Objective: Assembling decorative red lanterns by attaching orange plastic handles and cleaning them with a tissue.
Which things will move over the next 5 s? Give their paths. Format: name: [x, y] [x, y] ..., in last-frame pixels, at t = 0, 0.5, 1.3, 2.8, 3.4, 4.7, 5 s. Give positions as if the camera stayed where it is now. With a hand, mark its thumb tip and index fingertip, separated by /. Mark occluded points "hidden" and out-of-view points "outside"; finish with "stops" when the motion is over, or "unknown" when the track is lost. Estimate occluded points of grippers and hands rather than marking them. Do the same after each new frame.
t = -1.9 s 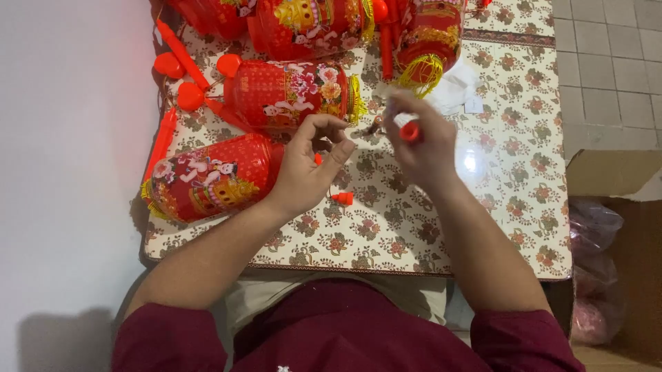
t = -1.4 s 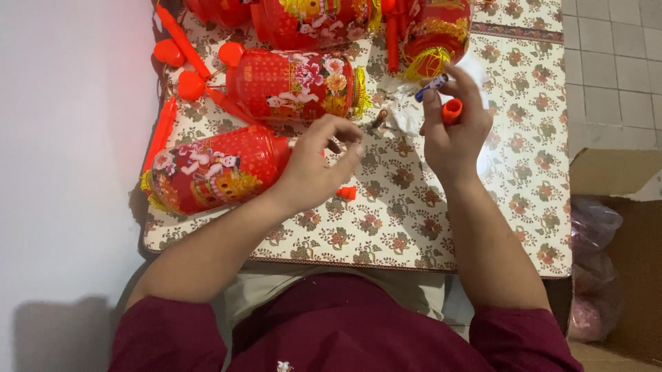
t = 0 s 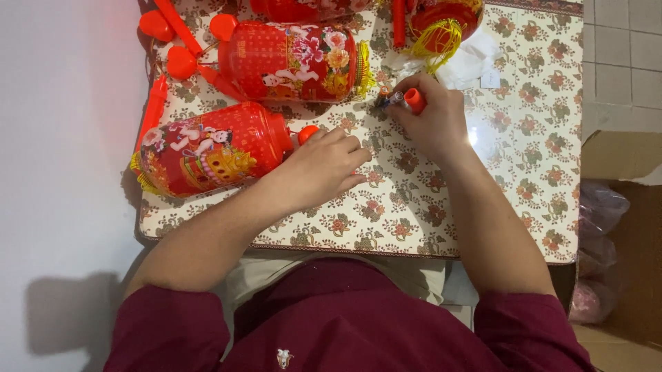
orange plastic handle tube: [416, 101] [415, 102] [397, 126] [393, 140] stops
small orange handle cap: [348, 177] [348, 177] [361, 136] [357, 138] stops
left hand: [363, 180]/[362, 161] [369, 188]/[365, 159] [360, 144]/[367, 128] [369, 148]/[361, 133] [366, 144]/[351, 145] [370, 149]/[369, 130] [371, 151]/[371, 132]
right hand: [393, 111]/[400, 93] [390, 106]/[397, 90] [383, 136]/[382, 122] [369, 156]/[371, 135] [365, 154]/[369, 138] [377, 145]/[373, 137] [379, 148]/[376, 141]

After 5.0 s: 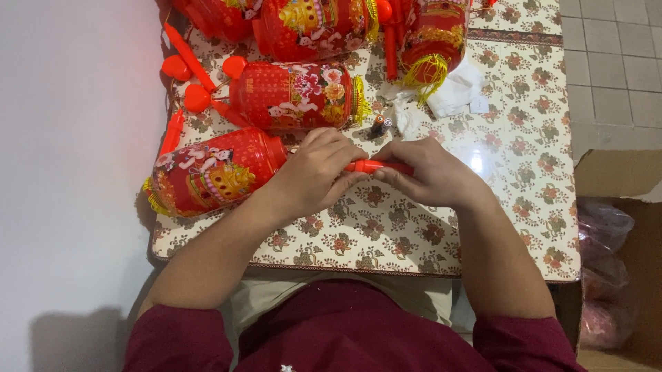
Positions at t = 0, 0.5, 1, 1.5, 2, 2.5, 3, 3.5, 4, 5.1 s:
orange plastic handle tube: [386, 166] [386, 171] [386, 169] [388, 168] [386, 168] [383, 180] [376, 172] [376, 170] [383, 171] [384, 142]
small orange handle cap: [353, 166] [351, 172] [351, 170] [352, 170] [356, 170] hidden hidden hidden hidden [320, 163]
left hand: [366, 175]/[365, 158] [365, 179]/[368, 164] [366, 178]/[368, 161] [366, 175]/[370, 160] [366, 175]/[369, 160] [366, 180]/[369, 165] [358, 175]/[354, 176] [362, 177]/[354, 170] [362, 177]/[354, 172] [348, 153]/[345, 149]
right hand: [374, 172]/[372, 166] [372, 185]/[373, 167] [368, 170]/[366, 167] [369, 182]/[366, 154] [370, 170]/[367, 170] [377, 165]/[377, 176] [365, 178]/[365, 181] [364, 177]/[367, 180] [367, 181]/[367, 171] [477, 85]/[463, 84]

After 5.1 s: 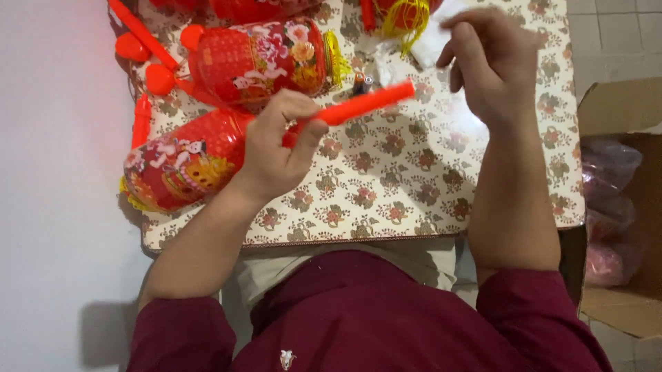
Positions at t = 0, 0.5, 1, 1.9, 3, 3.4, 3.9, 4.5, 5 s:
orange plastic handle tube: [360, 105] [352, 91] [356, 117] [346, 127] [350, 122] [355, 129] [365, 134] [352, 141] [354, 123]
small orange handle cap: [293, 138] [287, 131] [314, 128] hidden [320, 127] hidden hidden hidden hidden
crumpled white tissue: [391, 68] [406, 62] [432, 76] [358, 120] [354, 105] [349, 111] [352, 124] [345, 127] hidden
red lantern with yellow tassel: [190, 160] [184, 160] [165, 163] stops
left hand: [320, 123]/[319, 119] [316, 113]/[310, 106] [339, 132]/[338, 117] [343, 134]/[335, 131] [340, 137]/[334, 124] [342, 140]/[340, 134] [337, 137]/[332, 130] [342, 143]/[336, 144] [326, 125]/[322, 124]
right hand: [460, 25]/[445, 27] [394, 99]/[392, 107] [418, 75]/[426, 63] [353, 131]/[358, 131] [364, 111]/[349, 110] [366, 110]/[343, 106] [352, 145]/[350, 128] [354, 129]/[345, 125] [360, 121]/[341, 117]

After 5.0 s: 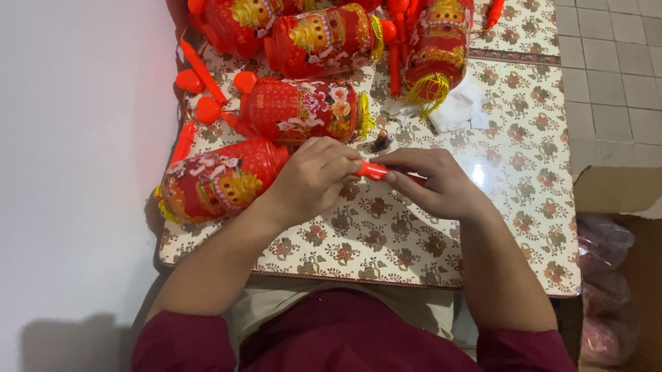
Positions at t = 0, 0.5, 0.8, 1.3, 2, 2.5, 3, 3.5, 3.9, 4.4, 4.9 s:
orange plastic handle tube: [381, 173] [387, 168] [391, 166] [392, 162] [390, 151] [388, 152] [385, 152] [385, 154] [388, 149] [386, 156] [379, 151]
crumpled white tissue: hidden hidden hidden hidden [404, 136] [406, 137] [405, 140] [418, 135] [391, 153] [394, 146] [370, 160]
left hand: [355, 171]/[353, 170] [361, 174]/[360, 167] [363, 177]/[360, 169] [363, 175]/[361, 167] [368, 180]/[378, 149] [364, 182]/[379, 152] [360, 182]/[376, 155] [359, 182]/[376, 157] [358, 182]/[375, 157] [362, 182]/[376, 158] [354, 189]/[371, 159]
right hand: [387, 172]/[370, 166] [381, 174]/[370, 159] [379, 175]/[376, 161] [392, 171]/[396, 148] [416, 137]/[404, 132] [418, 136]/[409, 129] [413, 136]/[405, 136] [420, 133]/[426, 127] [399, 149]/[397, 150] [405, 146]/[399, 144] [381, 165]/[371, 157]

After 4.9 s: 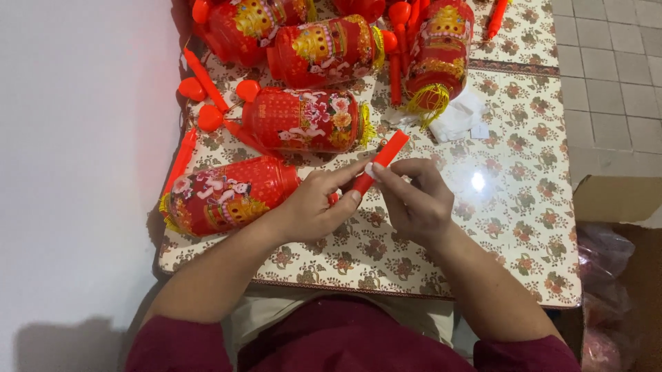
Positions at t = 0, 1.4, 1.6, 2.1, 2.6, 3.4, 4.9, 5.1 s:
orange plastic handle tube: [381, 160] [384, 161] [376, 165] [395, 159] [392, 154] stops
small orange handle cap: hidden [336, 192] [334, 191] [344, 179] [349, 177] [351, 189] [346, 181] [346, 186]
crumpled white tissue: [371, 169] [379, 162] [401, 146] [395, 160] [381, 159] [385, 158] [390, 156] [413, 143]
left hand: [355, 198]/[373, 169] [362, 191]/[373, 165] [364, 192]/[373, 157] [356, 181]/[373, 158] [359, 187]/[366, 167] [363, 191]/[362, 178] [360, 185]/[365, 162] [359, 190]/[373, 158]
right hand: [382, 174]/[372, 166] [388, 168]/[378, 156] [407, 156]/[400, 139] [394, 169]/[388, 150] [388, 166]/[379, 151] [382, 167]/[392, 161] [385, 166]/[396, 156] [406, 154]/[415, 144]

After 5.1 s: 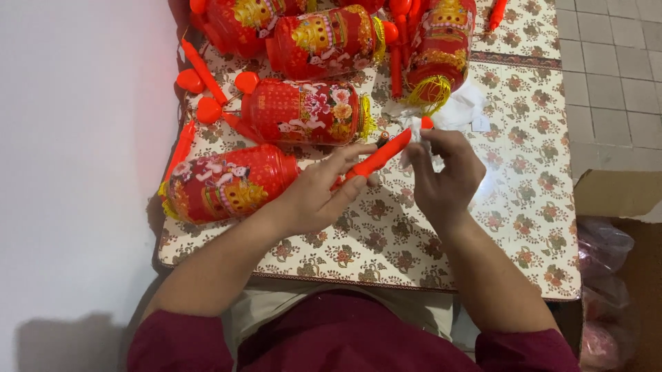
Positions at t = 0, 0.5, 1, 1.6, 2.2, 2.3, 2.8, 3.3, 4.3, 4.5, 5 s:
small orange handle cap: [348, 178] hidden hidden hidden [355, 189] [355, 190] [354, 191] [350, 183] [348, 186] [345, 186] [338, 183]
crumpled white tissue: [415, 134] [377, 165] [382, 156] [410, 139] [376, 165] [378, 160] [381, 161] [390, 153] [381, 160] [410, 133] [419, 135]
left hand: [361, 182]/[375, 150] [366, 189]/[376, 158] [354, 185]/[375, 156] [355, 188]/[377, 158] [367, 199]/[379, 155] [367, 202]/[377, 154] [364, 199]/[380, 152] [357, 190]/[374, 149] [357, 192]/[377, 153] [355, 188]/[377, 151] [349, 187]/[376, 149]
right hand: [407, 146]/[417, 136] [375, 174]/[380, 161] [384, 165]/[388, 159] [403, 147]/[410, 141] [379, 174]/[379, 170] [381, 168]/[385, 165] [384, 168]/[384, 167] [387, 163]/[395, 158] [377, 168]/[388, 161] [408, 147]/[417, 141] [416, 149]/[427, 136]

